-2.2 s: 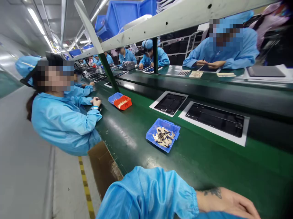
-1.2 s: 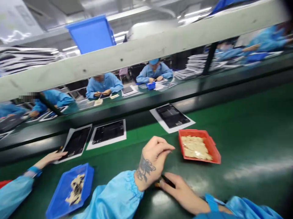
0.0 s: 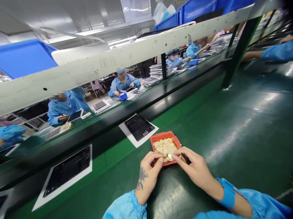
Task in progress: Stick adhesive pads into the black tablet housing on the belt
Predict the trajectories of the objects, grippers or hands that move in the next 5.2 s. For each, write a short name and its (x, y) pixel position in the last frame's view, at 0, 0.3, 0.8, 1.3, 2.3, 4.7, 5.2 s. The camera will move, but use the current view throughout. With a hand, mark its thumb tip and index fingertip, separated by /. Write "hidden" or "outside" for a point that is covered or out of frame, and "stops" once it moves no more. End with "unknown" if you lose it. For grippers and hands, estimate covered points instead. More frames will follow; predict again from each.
black tablet housing with white foam sheet: (139, 127) (139, 127) (139, 127) (139, 127) (139, 127) (114, 150) (130, 176)
black tweezers: (185, 158) (180, 164) (180, 165) (177, 152) hidden hidden hidden
small black adhesive piece with yellow film: (165, 158) (166, 159) (167, 164) (156, 166) (104, 217) hidden hidden
left hand: (163, 158)/(166, 162) (165, 161)/(168, 163) (166, 166)/(166, 171) (155, 164)/(153, 167) outside/(110, 213) (106, 166)/(98, 157) unknown
right hand: (172, 157)/(171, 159) (171, 162)/(166, 162) (173, 163)/(172, 169) (175, 151)/(170, 150) unknown

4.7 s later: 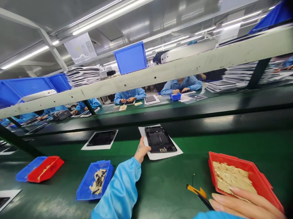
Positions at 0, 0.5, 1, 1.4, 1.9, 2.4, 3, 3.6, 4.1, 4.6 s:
black tablet housing with white foam sheet: (160, 139) (173, 169) outside outside outside outside outside outside stops
black tweezers: hidden hidden (220, 210) (208, 184) (205, 184) (209, 182) (178, 172) (166, 180) (169, 180) (169, 180)
small black adhesive piece with yellow film: hidden hidden (186, 183) (180, 176) (181, 176) (181, 175) (166, 182) (155, 192) (159, 191) (158, 192)

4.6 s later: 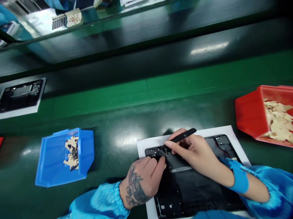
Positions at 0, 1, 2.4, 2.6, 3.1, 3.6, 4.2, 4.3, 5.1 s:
black tweezers: (180, 137) (178, 140) (179, 139) (179, 140) (177, 140) (176, 140) (178, 145) (178, 145) (184, 140)
left hand: (162, 167)/(165, 158) (157, 164)/(161, 158) (161, 164)/(162, 158) (161, 165)/(163, 158) (149, 157)/(155, 149) (151, 159)/(157, 151) stops
right hand: (167, 141)/(169, 144) (166, 142)/(167, 146) (165, 143)/(167, 146) (165, 143)/(167, 146) (165, 143)/(167, 145) (166, 142)/(168, 145) (168, 147)/(168, 148) (168, 147)/(168, 148) (172, 144)/(173, 146)

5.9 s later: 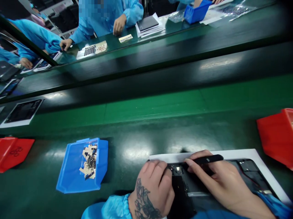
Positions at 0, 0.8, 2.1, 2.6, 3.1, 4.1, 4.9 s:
black tweezers: (201, 161) (205, 153) (196, 164) hidden hidden (202, 162) (209, 154)
left hand: (169, 183)/(172, 172) (186, 187)/(182, 165) (164, 172)/(172, 163) (162, 171)/(172, 161) (179, 167)/(179, 169) (177, 161)/(176, 166) (175, 165)/(170, 173)
right hand: (190, 162)/(190, 164) (192, 156)/(189, 152) (183, 169)/(185, 171) unknown

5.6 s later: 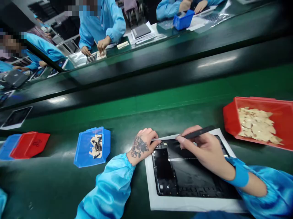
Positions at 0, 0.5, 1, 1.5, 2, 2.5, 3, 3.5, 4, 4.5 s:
black tablet housing with white foam sheet: (192, 169) (184, 154) (126, 95) (103, 104) stops
black tweezers: (195, 134) outside outside hidden hidden hidden hidden hidden hidden hidden
left hand: (161, 139)/(158, 141) (149, 126)/(148, 129) (103, 78)/(106, 77) (173, 152)/(175, 132) (164, 120)/(159, 106) (169, 90)/(164, 85) (167, 88)/(158, 82) (167, 88)/(157, 78) (167, 92)/(160, 81) (165, 95)/(159, 84)
right hand: (180, 136)/(183, 138) (261, 115)/(267, 117) (259, 113)/(251, 123) (182, 127)/(174, 127) (168, 124)/(171, 123) (168, 99)/(171, 97) (166, 97)/(169, 96) (165, 97)/(168, 96) (167, 97)/(171, 96) (169, 99)/(173, 98)

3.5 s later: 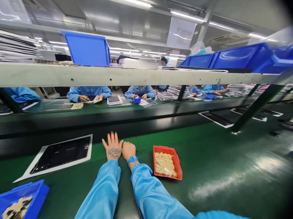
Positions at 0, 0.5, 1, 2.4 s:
left hand: (121, 140)/(116, 132) (122, 143)/(118, 135) (121, 145)/(117, 137) (121, 147)/(117, 144)

